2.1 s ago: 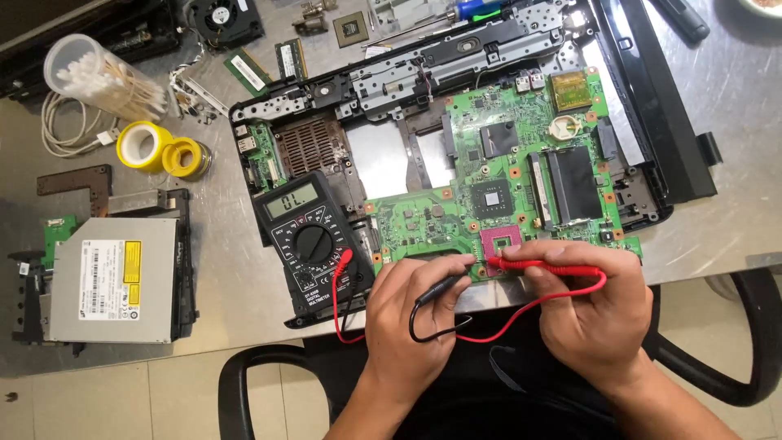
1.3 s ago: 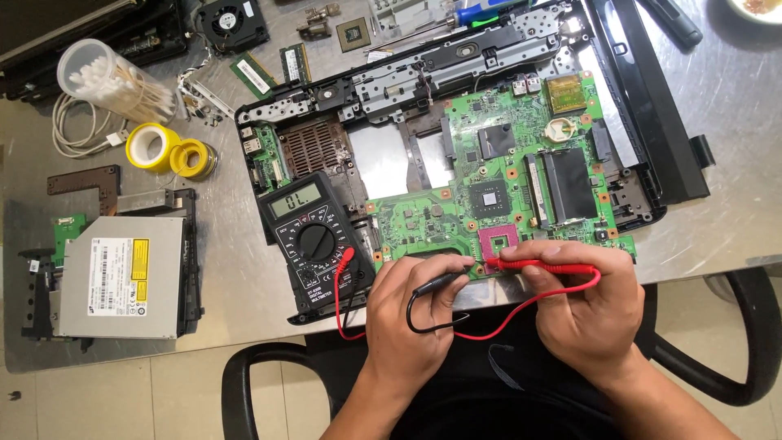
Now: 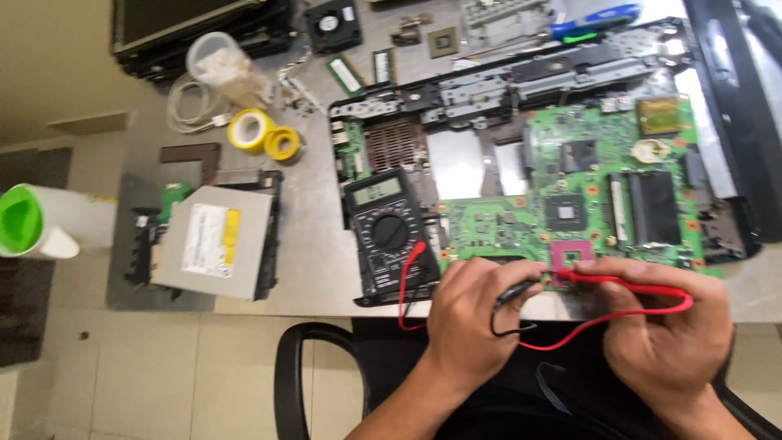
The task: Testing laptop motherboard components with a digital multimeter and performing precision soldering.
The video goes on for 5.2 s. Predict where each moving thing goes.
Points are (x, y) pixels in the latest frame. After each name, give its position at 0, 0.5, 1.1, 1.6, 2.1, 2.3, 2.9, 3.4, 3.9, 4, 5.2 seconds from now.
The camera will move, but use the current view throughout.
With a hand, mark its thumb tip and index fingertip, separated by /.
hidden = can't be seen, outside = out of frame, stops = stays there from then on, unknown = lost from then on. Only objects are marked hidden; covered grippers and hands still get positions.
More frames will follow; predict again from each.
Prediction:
red test probe: (596, 280) (602, 279) (609, 278) (604, 284) (604, 281) (602, 280) (607, 280) (606, 279) (606, 278) (607, 279) (703, 295)
black test probe: (514, 291) (520, 287) (524, 291) (518, 290) (515, 290) (517, 291) (518, 294) (518, 293) (516, 292) (518, 293) (634, 264)
left hand: (540, 283)/(539, 267) (540, 283)/(534, 269) (523, 274)/(528, 270) (512, 270)/(520, 264) (509, 264)/(515, 264) (503, 269)/(518, 262) (509, 267)/(519, 265) (508, 267)/(519, 262) (512, 270)/(517, 265) (507, 270)/(518, 265) (452, 259)/(366, 215)
right hand: (603, 271)/(585, 270) (615, 268)/(647, 268) (614, 259)/(641, 269) (606, 278)/(631, 269) (617, 273)/(633, 272) (616, 280)/(632, 271) (622, 275)/(634, 272) (624, 272)/(636, 272) (622, 272)/(637, 274) (618, 272)/(639, 275) (678, 282)/(674, 259)

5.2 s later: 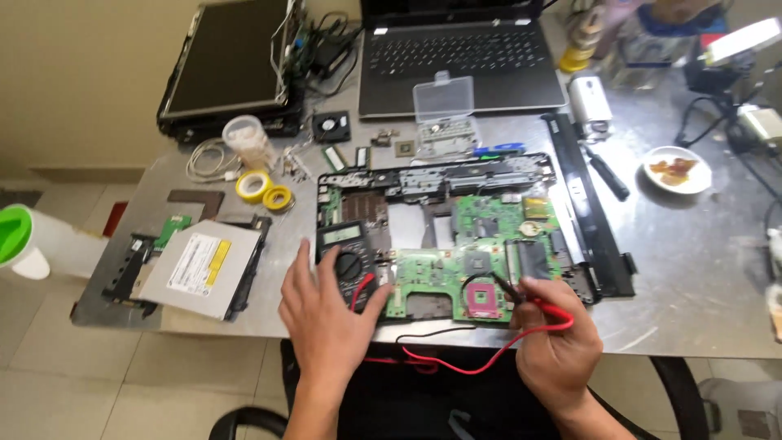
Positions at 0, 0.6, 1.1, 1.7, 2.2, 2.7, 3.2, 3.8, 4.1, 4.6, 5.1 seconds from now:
black digital multimeter: (349, 263) (358, 261) (773, 197) (717, 254) (700, 259) stops
red test probe: (544, 307) (597, 309) outside outside outside outside outside outside outside outside hidden
black test probe: (507, 288) (592, 282) outside outside outside outside outside outside outside outside hidden
left hand: (392, 283)/(333, 248) (407, 304)/(318, 249) outside (748, 288)/(733, 229) (689, 202)/(697, 145) (684, 198)/(667, 157) (694, 186)/(654, 148) (689, 189)/(647, 156) (657, 196)/(643, 156) (604, 226)/(597, 197) (591, 213)/(586, 186)
right hand: (530, 299)/(527, 283) (601, 306)/(599, 280) outside outside outside outside outside outside outside outside outside

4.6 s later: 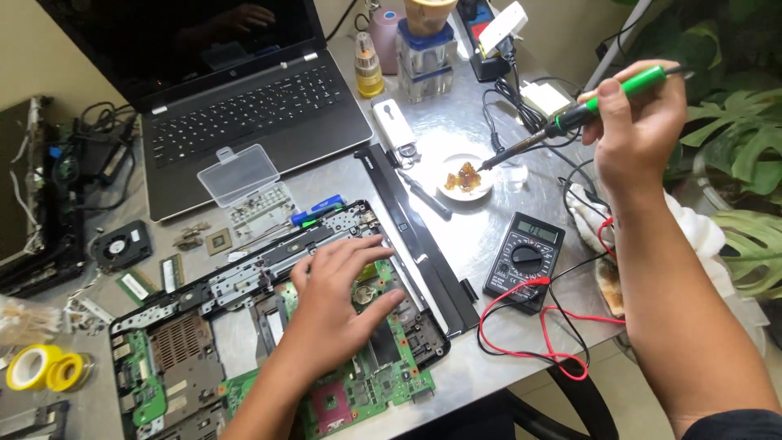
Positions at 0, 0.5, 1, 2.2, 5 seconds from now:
green-handled soldering iron: (580, 114) (568, 125) (562, 127) (561, 135) hidden
yellow solder wire spool: (67, 373) (67, 373) (67, 373) (67, 373) (9, 378)
left hand: (403, 294)/(395, 256) (387, 283)/(379, 250) (390, 290)/(381, 255) (388, 288)/(378, 255) (24, 414)/outside
right hand: (609, 77)/(620, 80) (596, 95)/(610, 97) (598, 98)/(616, 99) (601, 114)/(620, 115) unknown

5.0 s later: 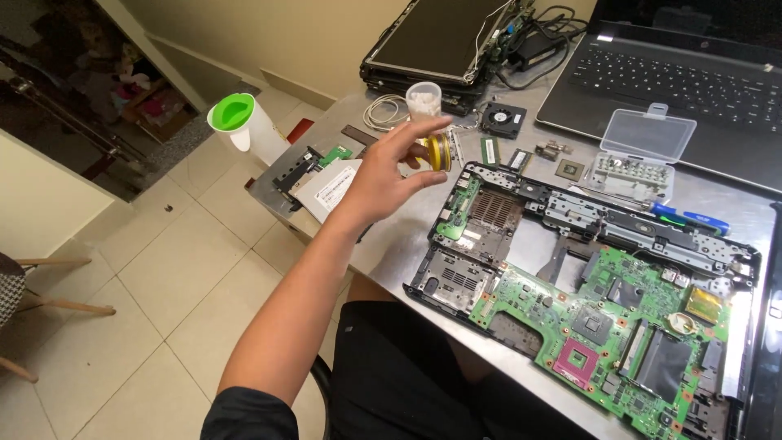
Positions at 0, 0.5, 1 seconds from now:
yellow solder wire spool: (440, 152) (504, 174) (643, 217)
left hand: (448, 179)/(445, 120) (507, 196)/(513, 149) (675, 259)/(676, 174)

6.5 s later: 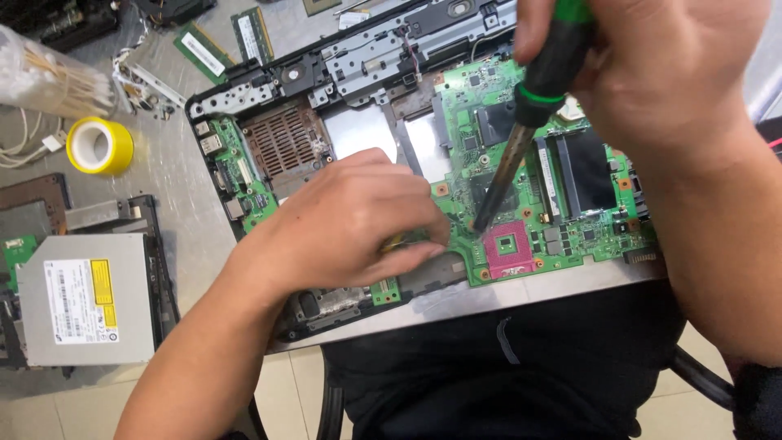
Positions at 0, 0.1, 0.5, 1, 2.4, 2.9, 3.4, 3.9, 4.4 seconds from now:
green-handled soldering iron: hidden (536, 93) (613, 91) (660, 152) (693, 226) (697, 232) (699, 236) stops
yellow solder wire spool: (397, 242) (398, 238) (412, 251) (408, 324) hidden hidden hidden hidden hidden
left hand: (448, 243)/(436, 245) (448, 239)/(436, 237) (463, 241)/(446, 239) (448, 290)/(441, 290) (443, 288)/(457, 301) (445, 289)/(458, 300) (449, 287)/(459, 300) stops

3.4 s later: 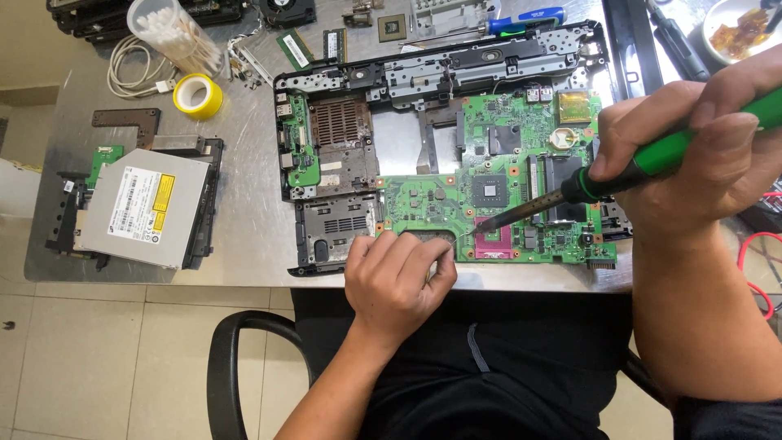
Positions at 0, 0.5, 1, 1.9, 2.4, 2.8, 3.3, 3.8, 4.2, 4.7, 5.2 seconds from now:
green-handled soldering iron: (599, 181) (598, 181) (599, 181) (601, 181) (599, 182) (601, 181) (601, 182) (603, 184) (611, 184) (620, 181) (618, 181)
right hand: (738, 121)/(703, 117) (739, 118)/(703, 114) (740, 120)/(710, 117) (734, 116)/(701, 115) (733, 119)/(704, 116) (737, 116)/(702, 112) (734, 116)/(705, 113) (736, 114)/(709, 102) (733, 124)/(711, 108) (750, 121)/(718, 104) (747, 120)/(719, 102)

